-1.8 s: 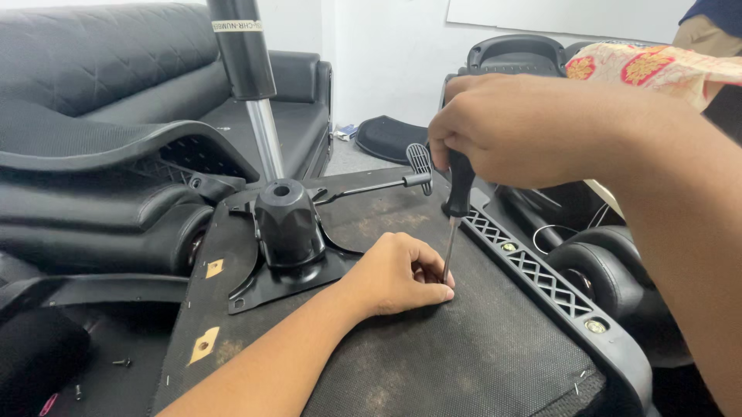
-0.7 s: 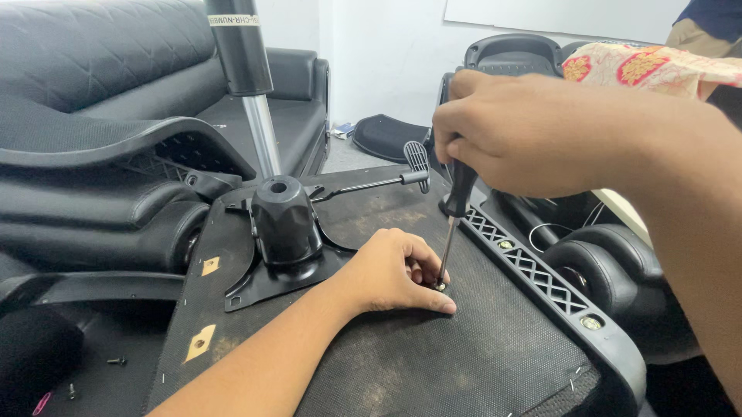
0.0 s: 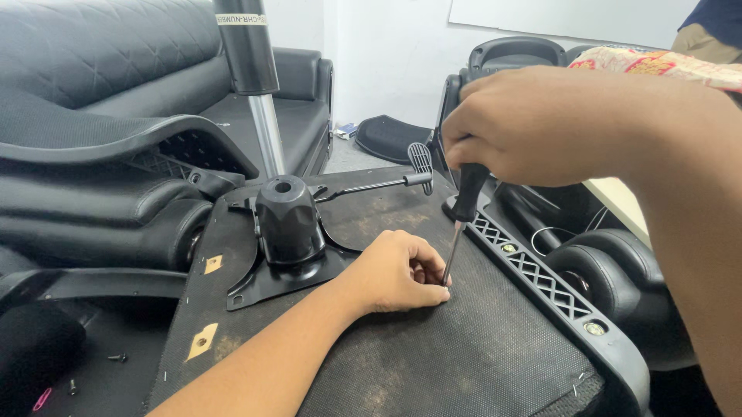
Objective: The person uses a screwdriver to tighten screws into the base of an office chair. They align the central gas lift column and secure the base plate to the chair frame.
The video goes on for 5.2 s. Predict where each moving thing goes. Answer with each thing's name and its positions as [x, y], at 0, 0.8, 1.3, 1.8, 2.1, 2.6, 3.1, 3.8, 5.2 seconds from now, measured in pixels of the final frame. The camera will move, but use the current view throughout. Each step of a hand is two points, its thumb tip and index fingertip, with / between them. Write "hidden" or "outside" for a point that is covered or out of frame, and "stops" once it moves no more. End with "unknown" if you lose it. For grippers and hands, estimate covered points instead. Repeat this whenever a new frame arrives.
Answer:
black-handled screwdriver: [465, 208] [460, 206] [463, 203] [464, 203] [465, 203] [460, 202] [461, 205] [444, 198] [451, 199]
right hand: [460, 153]/[463, 161] [477, 142]/[454, 173] [469, 146]/[481, 153] [470, 143]/[485, 142] [454, 136]/[473, 142] [460, 138]/[482, 148] [449, 146]/[485, 149] [463, 117]/[436, 99] [467, 127]/[452, 108]

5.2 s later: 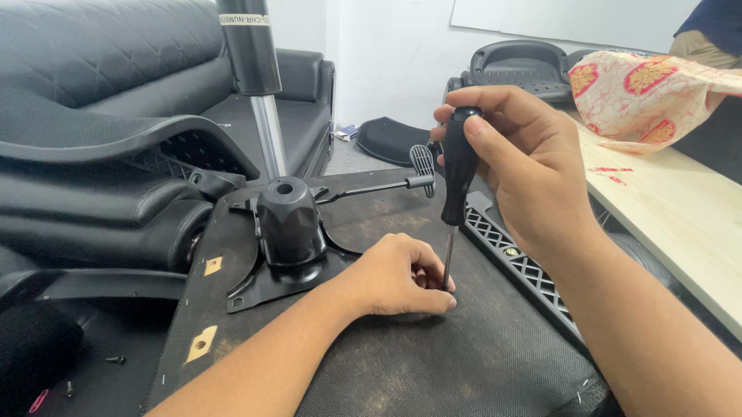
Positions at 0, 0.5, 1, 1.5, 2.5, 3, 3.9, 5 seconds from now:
right hand: [474, 130]/[459, 110] [464, 131]/[457, 103] [452, 140]/[460, 112] [450, 138]/[447, 110] [482, 143]/[462, 110] [479, 152]/[467, 118] [473, 140]/[471, 106] [464, 137]/[461, 105]

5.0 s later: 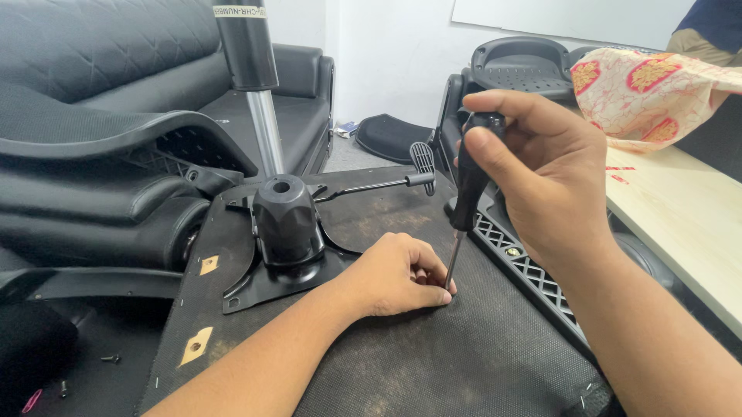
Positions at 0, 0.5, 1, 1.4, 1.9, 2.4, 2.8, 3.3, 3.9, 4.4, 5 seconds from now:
black-handled screwdriver: [466, 206] [471, 208] [482, 206] [496, 197] [501, 207] [492, 214] [478, 211] [490, 211] [477, 205] [499, 184] [428, 231]
left hand: [445, 301]/[447, 291] [446, 303]/[451, 292] [448, 303]/[448, 292] [450, 304]/[448, 291] [450, 305]/[450, 289] [449, 305]/[448, 289] [449, 304]/[447, 293] [449, 306]/[446, 290] [446, 303]/[447, 291] [442, 245]/[422, 276] [460, 278]/[440, 290]
right hand: [469, 134]/[466, 102] [487, 148]/[480, 113] [466, 142]/[475, 111] [498, 146]/[461, 151] [464, 143]/[463, 165] [506, 156]/[526, 166] [481, 160]/[493, 159] [492, 155]/[499, 160] [438, 146]/[471, 154] [514, 106]/[535, 133] [425, 236]/[418, 206]

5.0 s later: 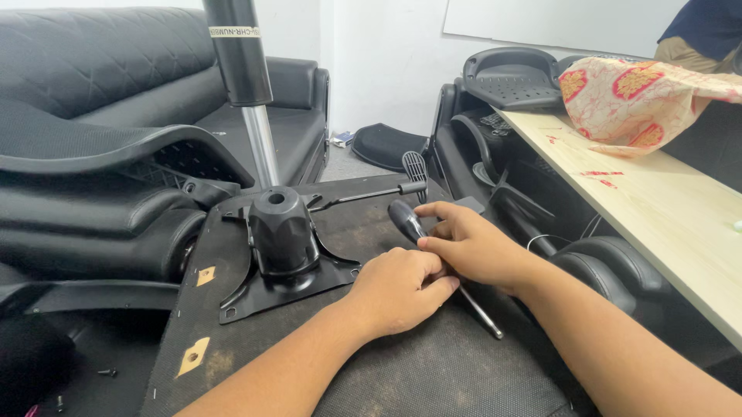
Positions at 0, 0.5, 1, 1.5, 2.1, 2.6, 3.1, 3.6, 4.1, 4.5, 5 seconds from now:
black-handled screwdriver: [420, 237] [441, 243] [446, 243] [500, 304] [500, 304] [500, 304] [437, 235] [417, 233] [416, 232] [410, 254] [410, 254]
chair base plate with knob and gas lift column: [282, 234] [282, 234] [282, 234] [282, 234] [282, 234] [282, 234] [295, 223] [308, 223] [342, 228] stops
left hand: [453, 282]/[434, 294] [451, 291]/[425, 300] [447, 287]/[425, 298] [447, 285]/[422, 295] [402, 247]/[393, 234] [351, 202]/[332, 181] [319, 188]/[290, 177] [332, 192]/[305, 191] [380, 203]/[351, 189] [380, 217]/[339, 189] [381, 219]/[344, 193]
right hand: [420, 242]/[412, 213] [444, 247]/[448, 231] [442, 238]/[449, 230] [426, 255]/[422, 245] [410, 242]/[410, 230] [405, 247]/[399, 236] [424, 247]/[418, 230] [427, 248]/[407, 221] [413, 247]/[406, 225] [419, 230]/[416, 224] [416, 227]/[412, 218]

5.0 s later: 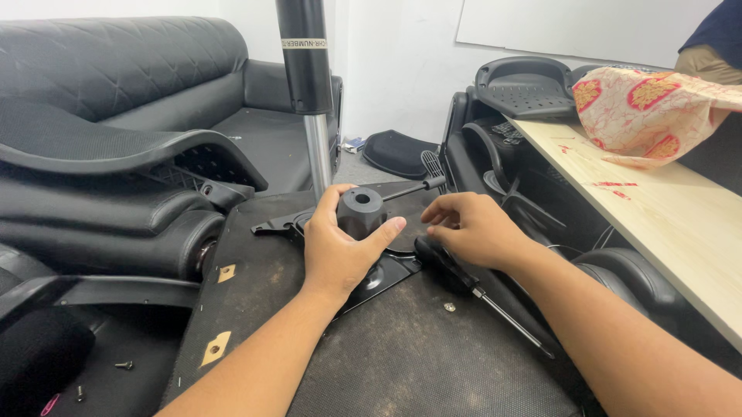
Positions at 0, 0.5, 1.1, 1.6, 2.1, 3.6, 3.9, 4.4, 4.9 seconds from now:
chair base plate with knob and gas lift column: [357, 232] [356, 229] [354, 234] [352, 236] [352, 241] [350, 242] stops
left hand: [402, 223]/[366, 197] [392, 245]/[358, 201] [385, 272]/[301, 183] [381, 270]/[303, 188] [315, 240]/[325, 192] [349, 172]/[337, 186] [346, 155]/[338, 181] [346, 161]/[337, 180] [344, 163]/[336, 179]
right hand: [433, 231]/[428, 223] [341, 221]/[353, 188] [340, 236]/[343, 206] [328, 234]/[333, 207] [330, 228]/[342, 203] [328, 223]/[339, 209] [322, 214]/[344, 200] [325, 223]/[335, 204] [328, 240]/[331, 219]

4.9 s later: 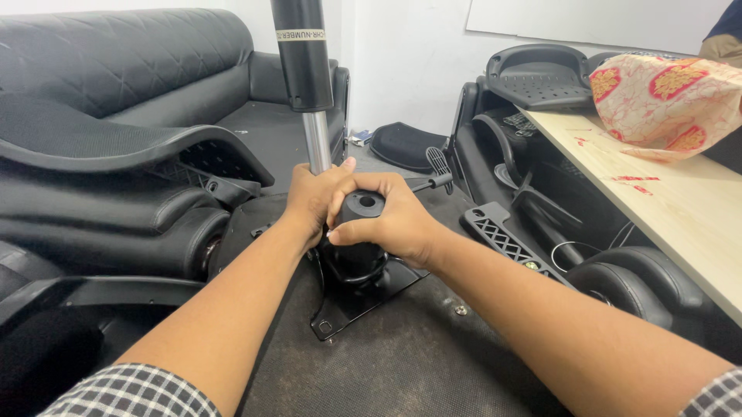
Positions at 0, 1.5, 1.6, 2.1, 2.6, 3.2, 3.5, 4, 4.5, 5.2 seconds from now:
left hand: [349, 159]/[341, 175] [354, 176]/[339, 188] [352, 175]/[340, 187] [357, 167]/[340, 189] [351, 158]/[346, 179] stops
right hand: [334, 240]/[337, 219] [324, 234]/[334, 205] [323, 233]/[333, 203] [324, 231]/[338, 206] [329, 234]/[334, 216] [321, 244]/[325, 224] [325, 246]/[325, 223] [320, 243]/[325, 227] [318, 233]/[324, 222] [317, 232]/[325, 224]

